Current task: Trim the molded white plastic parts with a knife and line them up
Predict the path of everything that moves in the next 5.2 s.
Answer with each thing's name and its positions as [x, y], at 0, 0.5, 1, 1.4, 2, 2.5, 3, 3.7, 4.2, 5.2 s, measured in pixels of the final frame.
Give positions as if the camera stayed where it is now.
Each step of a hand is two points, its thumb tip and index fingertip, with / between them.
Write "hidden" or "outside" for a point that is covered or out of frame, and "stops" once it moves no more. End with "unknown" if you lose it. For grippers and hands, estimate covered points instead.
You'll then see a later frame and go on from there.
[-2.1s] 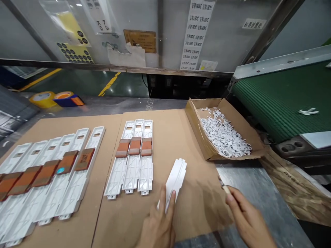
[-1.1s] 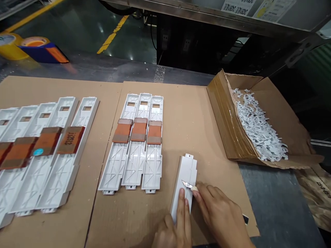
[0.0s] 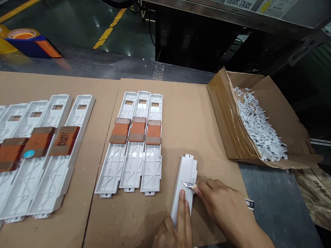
white ribbed plastic part: [184, 192] [184, 191] [184, 192] [185, 191] [183, 191] [197, 218] outside outside outside outside
utility knife: [202, 189] [206, 173] [194, 155] [206, 167] [199, 178] [222, 181] [226, 203] [231, 206] outside outside
left hand: [182, 223]/[185, 202] [183, 221]/[186, 203] [184, 217]/[185, 202] [183, 218]/[185, 202] [180, 225]/[186, 202] outside/[186, 226] outside outside outside outside
right hand: [198, 185]/[202, 193] [198, 176]/[201, 179] [191, 161]/[193, 168] [198, 169]/[203, 172] [195, 176]/[194, 177] [218, 184]/[215, 177] [214, 196]/[211, 181] [234, 217]/[223, 201] outside outside

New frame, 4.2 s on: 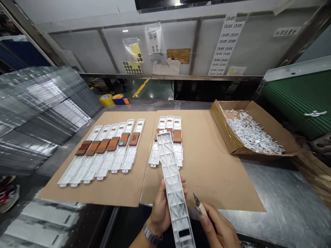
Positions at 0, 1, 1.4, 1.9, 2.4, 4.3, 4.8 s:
white ribbed plastic part: [174, 193] [160, 181] [159, 181] [155, 182] [153, 181] hidden [149, 145]
utility knife: [203, 210] [180, 216] [182, 213] [179, 212] [174, 210] hidden hidden
left hand: [165, 177]/[183, 179] [156, 186]/[171, 180] [156, 186]/[172, 180] [153, 187]/[167, 179] [150, 186]/[163, 177] unknown
right hand: [202, 216]/[193, 203] [177, 219]/[177, 225] [178, 219]/[177, 218] [177, 218]/[174, 215] [174, 217]/[172, 215] unknown

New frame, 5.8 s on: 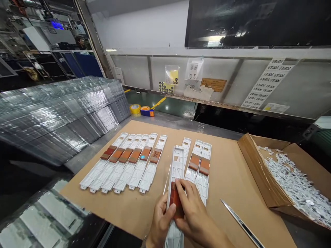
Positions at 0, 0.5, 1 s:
white ribbed plastic part: [176, 200] [176, 204] [167, 180]
orange taped block: [176, 199] [174, 207] [166, 179]
left hand: [174, 202]/[180, 188] [178, 222]/[181, 202] [167, 194]/[160, 174]
right hand: [184, 214]/[175, 181] [175, 187]/[178, 179] [181, 162]/[176, 159]

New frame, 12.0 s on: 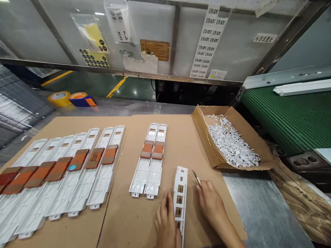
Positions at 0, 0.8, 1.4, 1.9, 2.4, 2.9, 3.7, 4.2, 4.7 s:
utility knife: [200, 183] [195, 185] [194, 188] [194, 187] [194, 184] [199, 180] [201, 189] [199, 189] [198, 187]
white slotted plastic part: [179, 203] [179, 196] stops
left hand: [171, 219]/[169, 196] [185, 213]/[183, 199] [183, 213]/[184, 201] [183, 212]/[184, 202] [183, 213]/[184, 202] [182, 212]/[183, 204] [183, 212]/[184, 202] [183, 213]/[184, 201] [182, 209]/[184, 202]
right hand: [199, 185]/[196, 188] [195, 184]/[193, 182] [193, 188]/[192, 186] [192, 186]/[192, 186] [191, 181]/[192, 185] [190, 179]/[195, 183] [195, 191]/[192, 182] [194, 187]/[193, 184] [193, 185]/[193, 184]

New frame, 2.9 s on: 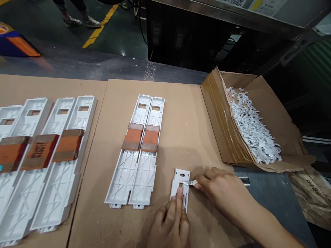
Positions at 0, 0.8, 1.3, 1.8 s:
utility knife: [209, 183] [211, 197] [209, 196] [208, 194]
right hand: [196, 180]/[202, 185] [201, 196]/[199, 183] [202, 194]/[199, 186] [201, 192]/[198, 185]

